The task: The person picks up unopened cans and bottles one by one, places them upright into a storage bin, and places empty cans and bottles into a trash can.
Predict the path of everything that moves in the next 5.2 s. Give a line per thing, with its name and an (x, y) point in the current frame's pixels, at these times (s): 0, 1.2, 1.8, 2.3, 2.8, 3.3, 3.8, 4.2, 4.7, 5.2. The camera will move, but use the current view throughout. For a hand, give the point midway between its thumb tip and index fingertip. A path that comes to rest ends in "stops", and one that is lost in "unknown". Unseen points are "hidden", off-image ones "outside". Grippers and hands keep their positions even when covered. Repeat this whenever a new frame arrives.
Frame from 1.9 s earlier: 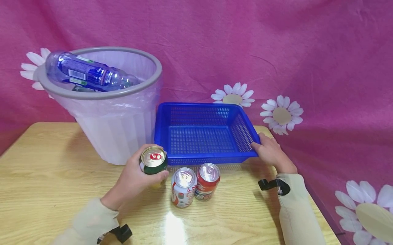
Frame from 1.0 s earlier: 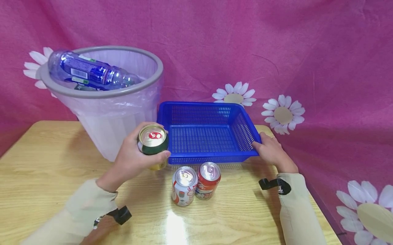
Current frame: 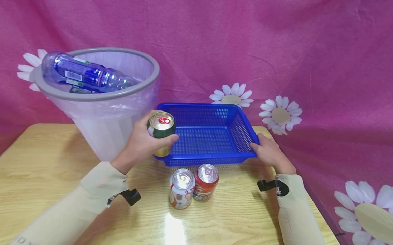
dark green can with gold top: (161, 132) (173, 115) (178, 109) (179, 107) (181, 105) (182, 111) (179, 116) (180, 119) (179, 121) (177, 124)
left hand: (176, 126) (185, 109) (189, 103) (189, 101) (190, 100) (190, 108) (188, 113) (187, 115) (188, 117) (188, 114)

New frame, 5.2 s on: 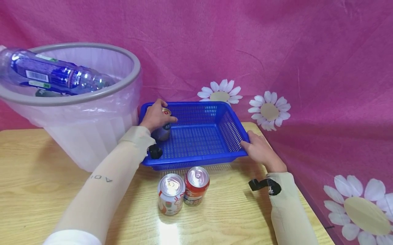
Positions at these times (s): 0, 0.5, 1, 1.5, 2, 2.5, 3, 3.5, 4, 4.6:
left hand: (175, 113) (174, 110) (175, 104) (178, 105) (180, 106) (175, 110) (176, 117) (181, 125) (181, 144) (180, 162)

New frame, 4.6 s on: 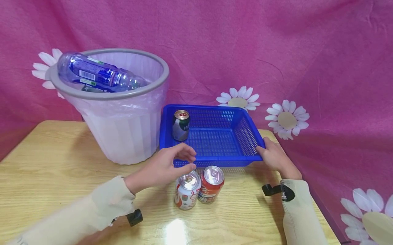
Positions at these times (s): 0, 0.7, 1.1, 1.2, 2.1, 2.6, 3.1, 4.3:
left hand: (198, 159) (199, 171) (201, 175) (201, 176) (203, 183) stops

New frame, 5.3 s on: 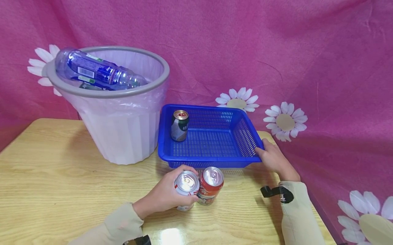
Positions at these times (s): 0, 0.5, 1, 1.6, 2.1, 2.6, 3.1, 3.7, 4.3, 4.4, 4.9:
white can with red markings: (187, 190) (186, 190) (186, 190) (180, 179) (177, 168) (176, 160) (176, 148) (179, 137) (180, 135) stops
left hand: (200, 184) (200, 184) (200, 184) (195, 173) (192, 163) (192, 155) (193, 141) (194, 130) (194, 126) stops

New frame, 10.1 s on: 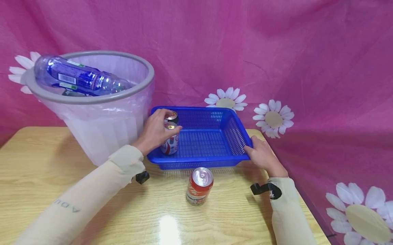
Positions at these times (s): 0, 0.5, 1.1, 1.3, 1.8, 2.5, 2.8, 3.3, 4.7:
left hand: (181, 121) (185, 125) (196, 138) (199, 142) (204, 152) (212, 168) (214, 173) (216, 175) (213, 176)

